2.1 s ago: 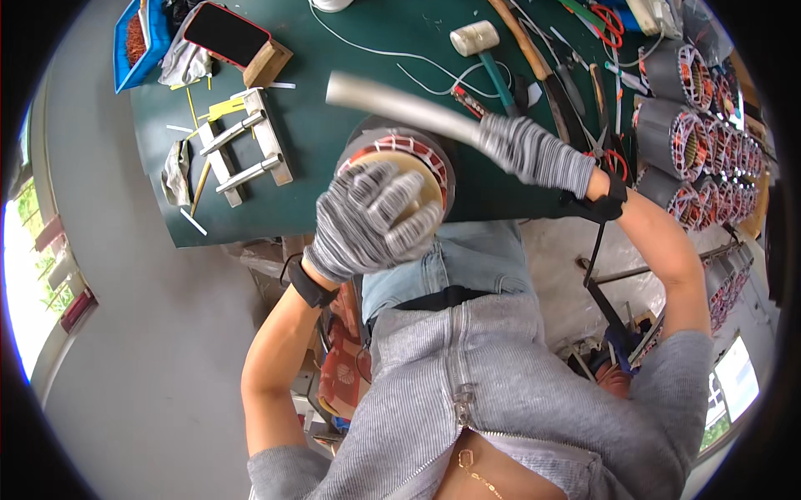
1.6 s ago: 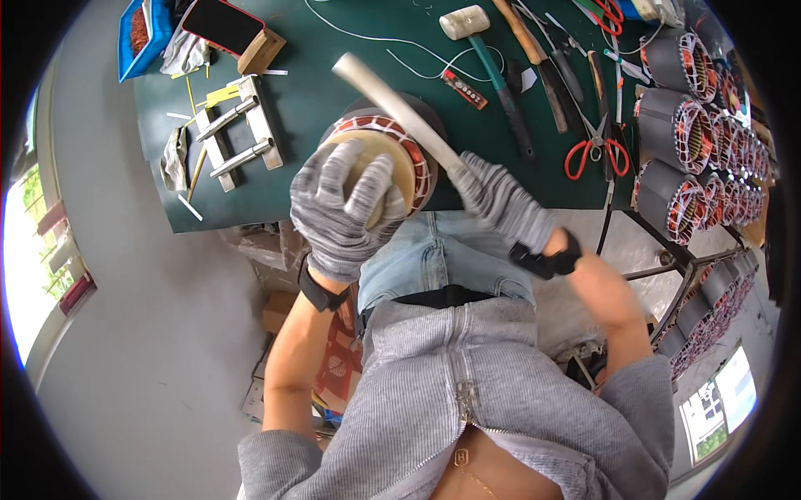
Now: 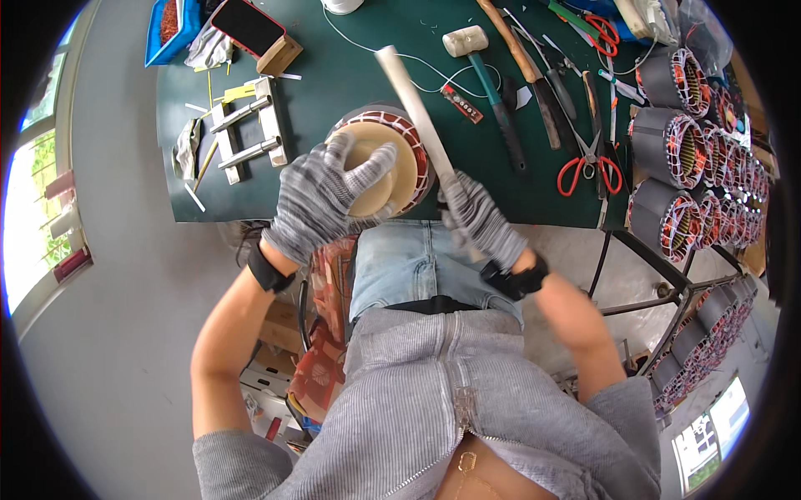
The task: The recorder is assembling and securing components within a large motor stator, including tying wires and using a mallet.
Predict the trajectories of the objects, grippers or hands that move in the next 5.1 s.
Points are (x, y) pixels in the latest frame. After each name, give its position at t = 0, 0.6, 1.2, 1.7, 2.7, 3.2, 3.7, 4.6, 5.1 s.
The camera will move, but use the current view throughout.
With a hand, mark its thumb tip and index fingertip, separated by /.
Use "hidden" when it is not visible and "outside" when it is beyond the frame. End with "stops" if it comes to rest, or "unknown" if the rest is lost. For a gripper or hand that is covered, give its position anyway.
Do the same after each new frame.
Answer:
white plastic stick: (425, 135) (428, 122) (472, 102) (367, 109) (523, 116) (516, 119) stops
round beige forming plug: (378, 169) (378, 164) (380, 8) (373, 7) stops
motor stator with copper windings: (382, 152) (382, 152) (382, 152) (382, 152) (394, 143) (368, 117) (381, 133) (379, 154) (362, 151)
left hand: (384, 206)/(390, 151) (389, 203)/(361, 133) (393, 16)/outside (280, 133)/(280, 117) (440, 182)/(415, 178) (371, 96)/(353, 112) (388, 210)/(392, 190) (361, 164)/(368, 170) (261, 246)/(221, 197)
right hand: (456, 179)/(455, 181) (466, 184)/(460, 185) (511, 189)/(519, 150) (466, 149)/(440, 112) (544, 142)/(549, 119) (424, 121)/(411, 112) (348, 192)/(363, 170) (450, 183)/(460, 152) (407, 124)/(390, 89)

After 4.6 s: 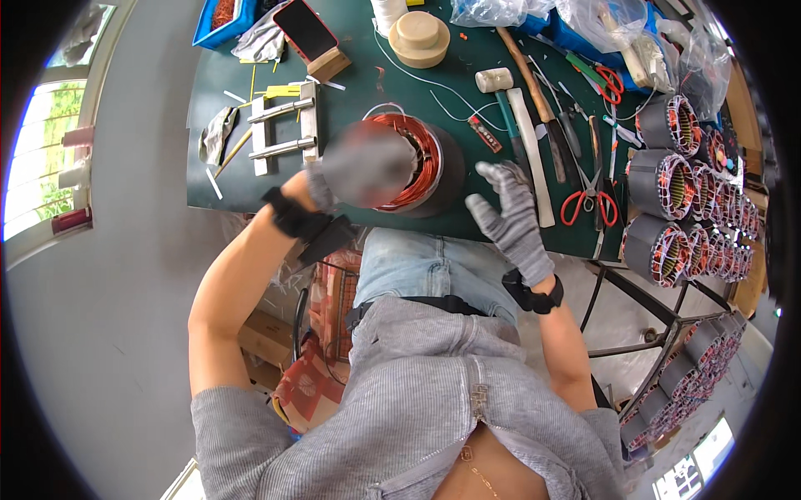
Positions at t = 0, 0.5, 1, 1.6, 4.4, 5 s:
long metal lacing needle with ring end: hidden hidden hidden hidden (492, 140) (510, 153)
left hand: (396, 167)/(401, 173) (289, 228)/(257, 177) (387, 168)/(399, 153) (342, 347)/(340, 344) (356, 230)/(361, 220) (382, 186)/(394, 184)
right hand: (467, 196)/(478, 170) (436, 140)/(426, 109) (365, 258)/(368, 219) (576, 169)/(574, 161) (474, 192)/(474, 183) (493, 198)/(494, 190)

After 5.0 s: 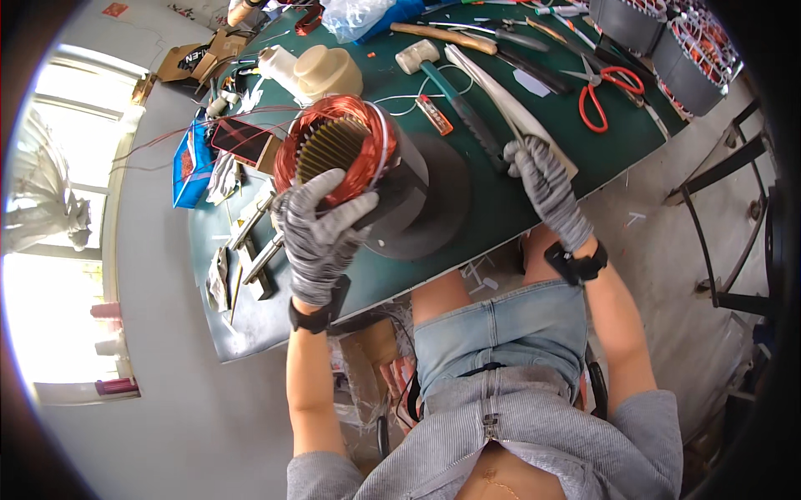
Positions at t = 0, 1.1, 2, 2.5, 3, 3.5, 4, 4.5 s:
motor stator with copper windings: (357, 169) (364, 161) (362, 161) (368, 151) stops
long metal lacing needle with ring end: (491, 97) (468, 184) (499, 180) (492, 171) (498, 172) (479, 90) (462, 84) (441, 77)
small dark green pad: hidden (327, 163) (383, 172) (412, 178) (403, 181) (305, 199) (336, 143) (207, 375)
left hand: (370, 220)/(372, 200) (304, 160)/(309, 148) (389, 228)/(384, 222) (397, 187)/(401, 183) (398, 207)/(392, 185) (326, 198)/(325, 180) (291, 157)/(296, 151) (199, 374)/(201, 371)
right hand: (519, 161)/(513, 153) (581, 209)/(539, 187) (570, 215)/(559, 190) (547, 215)/(541, 197) (543, 205)/(535, 185) (484, 125)/(489, 67) (401, 70)/(388, 84) (533, 122)/(524, 102)

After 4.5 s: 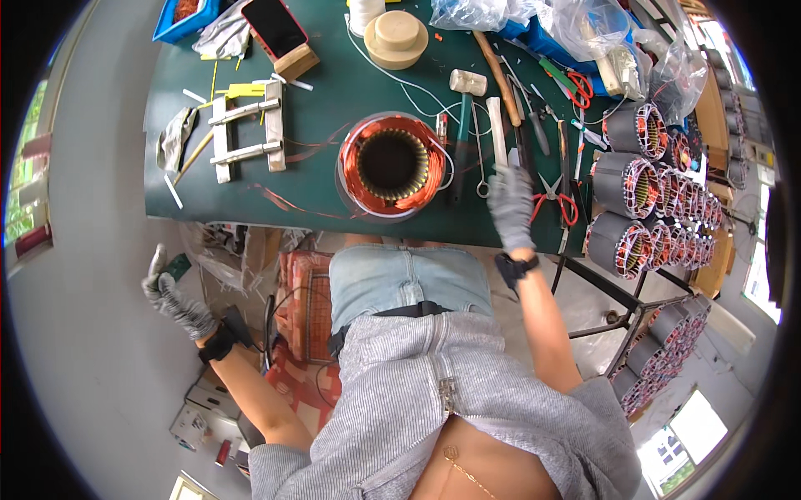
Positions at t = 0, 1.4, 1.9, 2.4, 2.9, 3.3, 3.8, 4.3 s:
motor stator with copper windings: (390, 165) (390, 165) (404, 166) (398, 182) (396, 182) (363, 206) (379, 185) (372, 185)
white mallet with green handle: (464, 122) (499, 67) (482, 135) (468, 183) (521, 70) (388, 148) (559, 27) (415, 163)
small dark green pad: (178, 266) hidden (348, 172) (339, 161) (316, 182) (299, 198) (321, 148) (312, 174)
left hand: (170, 265)/(172, 262) (323, 193)/(318, 184) (379, 171)/(325, 151) (372, 172)/(330, 133) (364, 178)/(324, 143) (352, 182)/(300, 153) (353, 160)/(314, 115) (350, 181)/(289, 156)
right hand: (493, 181)/(500, 166) (571, 130)/(554, 117) (590, 105)/(578, 75) (557, 171)/(552, 159) (562, 142)/(543, 121) (537, 213)/(514, 192) (565, 105)/(544, 102) (514, 175)/(505, 148)

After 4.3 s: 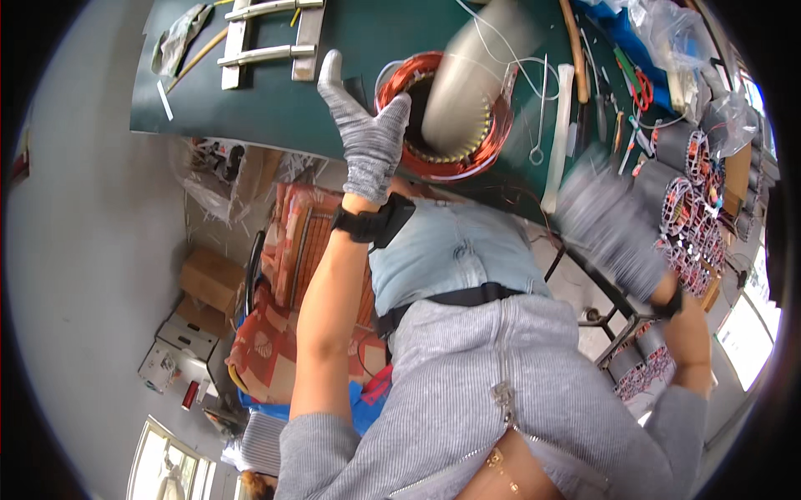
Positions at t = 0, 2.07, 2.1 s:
white mallet with green handle: (494, 106) (504, 137) (514, 126)
small dark green pad: (354, 90) (360, 60) (361, 54)
left hand: (400, 109)/(329, 63) (408, 75)/(335, 20) (411, 75)/(339, 19)
right hand: (601, 155)/(597, 123) (590, 159)/(583, 141) (592, 158)/(587, 146)

